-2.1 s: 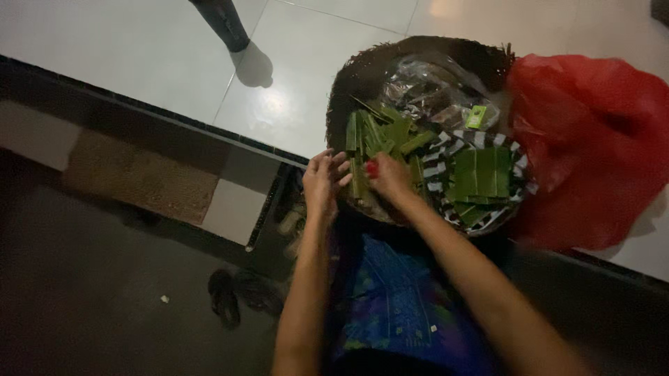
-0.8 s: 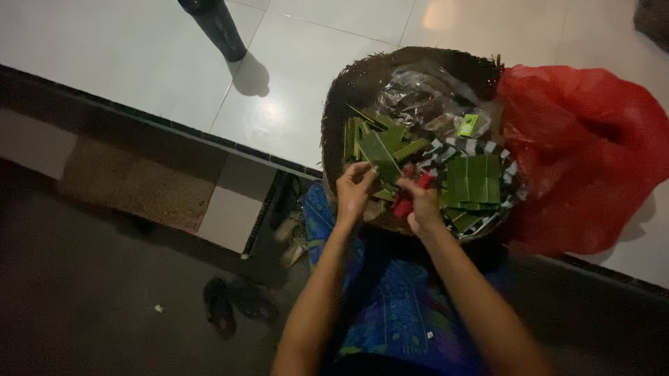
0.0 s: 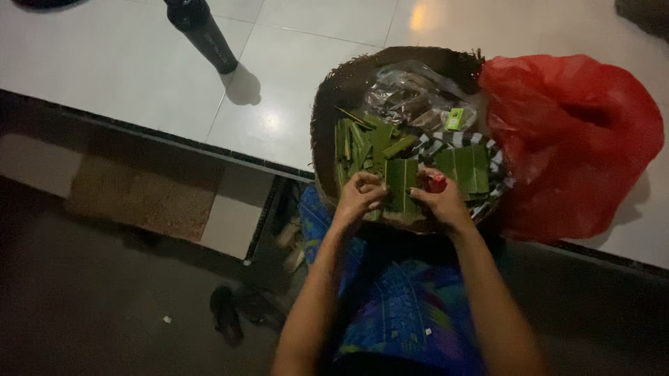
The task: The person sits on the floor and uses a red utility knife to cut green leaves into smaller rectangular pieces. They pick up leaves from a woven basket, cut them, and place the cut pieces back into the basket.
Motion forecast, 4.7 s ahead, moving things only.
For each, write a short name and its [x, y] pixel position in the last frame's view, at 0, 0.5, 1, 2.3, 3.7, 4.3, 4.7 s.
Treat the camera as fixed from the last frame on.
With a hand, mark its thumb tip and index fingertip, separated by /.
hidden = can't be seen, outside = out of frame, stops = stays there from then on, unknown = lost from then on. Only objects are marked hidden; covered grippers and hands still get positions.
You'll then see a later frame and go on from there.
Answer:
red stapler-like tool: [436, 184] [432, 186] [431, 188] [492, 164] [484, 175] [511, 177] [479, 185]
stack of green leaf squares: [464, 170] [464, 170] [464, 170] [458, 171] [446, 175] [471, 171] [440, 176]
green leaf piece: [401, 186] [400, 189] [396, 189] [404, 183] [415, 174] [418, 185] hidden
left hand: [383, 190]/[376, 182] [390, 188]/[386, 181] [384, 190]/[378, 180] [395, 195]/[397, 189] [417, 188]/[416, 176] [399, 186]/[387, 176] [406, 189]/[409, 182]
right hand: [410, 190]/[416, 173] [410, 193]/[414, 177] [411, 193]/[416, 178] [477, 174]/[493, 161] [461, 175]/[463, 169] [489, 175]/[478, 163] [458, 183]/[458, 182]

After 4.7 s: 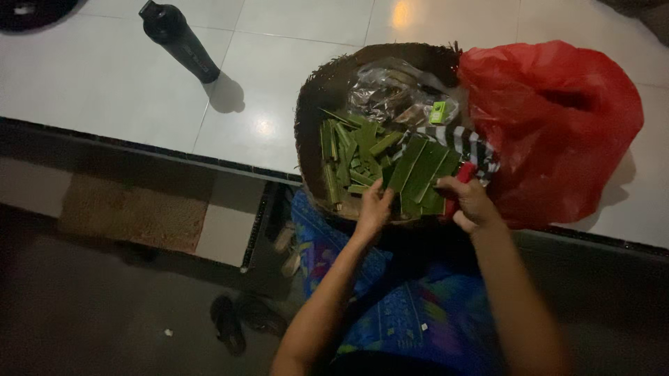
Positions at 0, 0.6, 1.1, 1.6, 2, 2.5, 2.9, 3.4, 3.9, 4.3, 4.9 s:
red stapler-like tool: [462, 180] [453, 176] [448, 178] [435, 192] [454, 191] [466, 203] [472, 198] [475, 198] [470, 155] [456, 175] [424, 200]
stack of green leaf squares: [423, 173] [417, 183] [405, 185] [400, 177] [406, 173] [415, 190] [422, 204] [429, 202] [448, 168] [440, 170] [450, 174]
left hand: [393, 189]/[395, 182] [403, 193]/[408, 180] [407, 202]/[404, 190] [390, 193]/[387, 179] [391, 194]/[370, 180] [408, 194]/[399, 177] [412, 207]/[407, 191] [421, 203]/[414, 185] [389, 184]/[388, 177] [372, 162]/[371, 134] [344, 176]/[342, 158]
right hand: [441, 179]/[441, 178] [422, 188]/[435, 166] [420, 184]/[432, 165] [412, 199]/[429, 181] [433, 194]/[439, 180] [450, 194]/[451, 187] [440, 206]/[450, 182] [454, 204]/[461, 185] [466, 159]/[479, 140] [449, 175]/[461, 150] [416, 199]/[420, 178]

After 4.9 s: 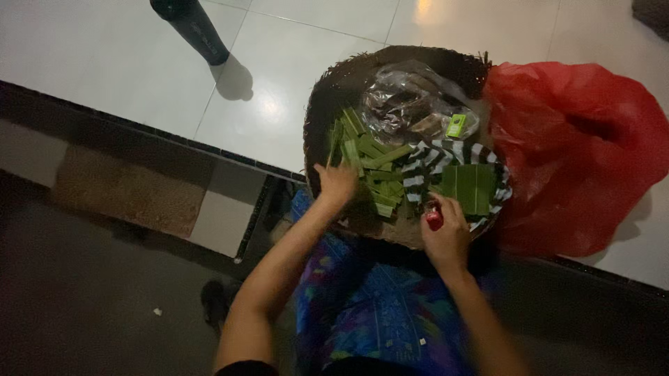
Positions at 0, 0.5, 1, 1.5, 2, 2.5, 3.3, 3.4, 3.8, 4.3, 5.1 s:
red stapler-like tool: [434, 217] [415, 227] [417, 229] [416, 230] [414, 230] [414, 232] [406, 216] [413, 214] [444, 220] [440, 217] [372, 202]
green leaf piece: hidden hidden hidden hidden hidden hidden [381, 185] [387, 190] [400, 208] [409, 217] [327, 189]
long green leaf strip: hidden hidden [338, 133] [318, 122] [345, 135] hidden hidden hidden hidden hidden hidden
left hand: [350, 178]/[349, 159] [351, 150]/[324, 132] [349, 145]/[330, 136] [320, 123]/[325, 115] [354, 148]/[338, 138] [337, 166]/[335, 148] [374, 184]/[381, 165] [382, 197]/[385, 175] [403, 216]/[403, 206] [410, 229]/[406, 221] [328, 200]/[328, 193]
right hand: [426, 215]/[433, 193] [406, 226]/[409, 204] [408, 227]/[411, 205] [404, 227]/[408, 206] [402, 229]/[406, 208] [402, 231]/[405, 209] [392, 211]/[400, 188] [395, 215]/[403, 193] [420, 225]/[419, 207] [414, 220]/[416, 207] [383, 202]/[374, 191]

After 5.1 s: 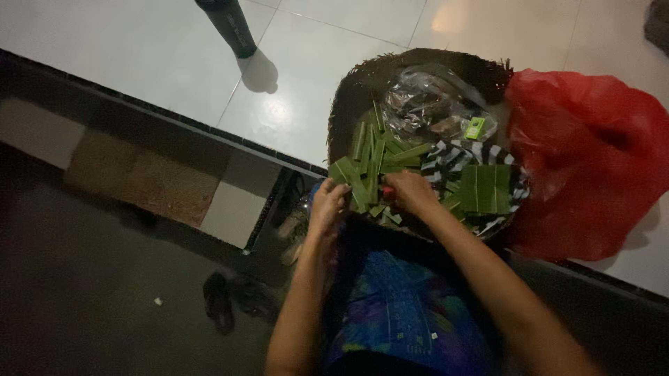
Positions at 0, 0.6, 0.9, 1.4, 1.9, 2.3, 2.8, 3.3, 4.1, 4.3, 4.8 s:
red stapler-like tool: [388, 192] [426, 183] [429, 185] [432, 187] [439, 183] [439, 184] [438, 186] [417, 190] [415, 190] [415, 196] [420, 181]
green leaf piece: [346, 174] [381, 176] [390, 179] [392, 180] [392, 181] [395, 182] [395, 180] [399, 186] [396, 189] [393, 184] [396, 184]
left hand: [347, 185]/[346, 180] [384, 182]/[378, 168] [406, 193]/[383, 173] [401, 194]/[393, 174] [398, 196]/[393, 187] [395, 196]/[396, 188] [396, 193]/[392, 182] [408, 196]/[406, 187] [406, 202]/[404, 193] [396, 193]/[393, 187] [398, 189]/[395, 190]
right hand: [398, 193]/[391, 181] [408, 170]/[414, 167] [408, 175]/[417, 175] [410, 186]/[412, 174] [411, 187]/[420, 176] [413, 189]/[423, 179] [423, 187]/[425, 174] [416, 198]/[417, 178] [411, 195]/[413, 184] [413, 200]/[414, 189] [401, 207]/[404, 206]

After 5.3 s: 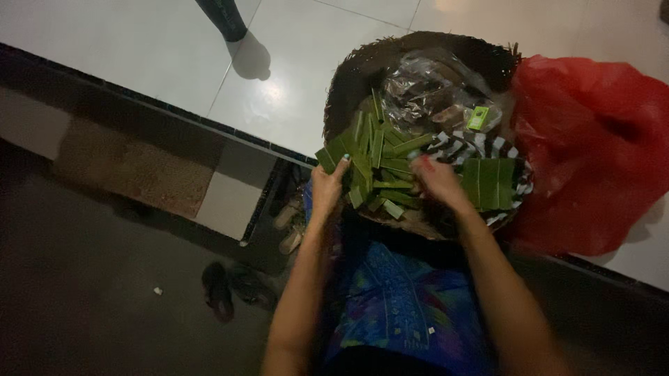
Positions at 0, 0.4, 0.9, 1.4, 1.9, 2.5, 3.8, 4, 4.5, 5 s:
red stapler-like tool: [424, 164] [392, 172] [391, 165] [404, 153] [439, 168] [436, 181] [434, 179] [434, 180] [429, 184] [453, 182]
green leaf piece: [338, 153] [324, 155] [319, 158] [323, 158] [345, 162] [376, 171] [395, 180] [393, 181] [394, 181] [398, 178]
left hand: [347, 159]/[348, 159] [329, 158]/[333, 157] [323, 163]/[328, 161] [331, 164]/[334, 169] [355, 169]/[356, 168] [385, 180]/[386, 183] [405, 190]/[403, 186] [405, 191]/[403, 185] [407, 191]/[405, 184] [403, 190]/[392, 193]
right hand: [407, 165]/[410, 174] [392, 188]/[399, 163] [390, 172]/[388, 151] [388, 156]/[393, 152] [423, 153]/[431, 150] [421, 170]/[422, 165] [410, 185]/[416, 176] [411, 184]/[419, 174] [411, 185]/[421, 174] [424, 188]/[431, 181]

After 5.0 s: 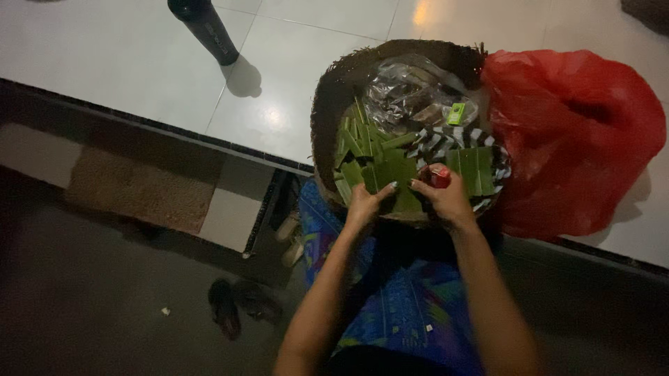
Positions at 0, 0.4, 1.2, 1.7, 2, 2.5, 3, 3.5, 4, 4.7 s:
red stapler-like tool: [439, 175] [439, 179] [423, 176] [415, 181] [417, 185] [442, 173] [464, 162] [485, 152] [485, 148] [456, 169]
stack of green leaf squares: [470, 171] [470, 171] [470, 171] [470, 171] [470, 171] [470, 171] [470, 171] [462, 167] [462, 169] [430, 188]
green leaf piece: [388, 175] [389, 174] [388, 174] [389, 178] [385, 174] [388, 174] [389, 170] [404, 182] [410, 187] hidden
left hand: [394, 188]/[384, 192] [397, 184]/[388, 184] [395, 183]/[388, 183] [402, 190]/[389, 197] [391, 178]/[386, 176] [394, 176]/[379, 196] [392, 174]/[389, 183] [400, 181]/[399, 186] [404, 183]/[403, 182] [406, 167]/[427, 178]
right hand: [412, 183]/[419, 176] [411, 181]/[421, 172] [421, 178]/[420, 166] [411, 183]/[413, 178] [410, 190]/[412, 178] [401, 194]/[402, 195] [402, 189]/[403, 194] [470, 163]/[489, 147] [461, 168]/[491, 147] [431, 187]/[448, 153]

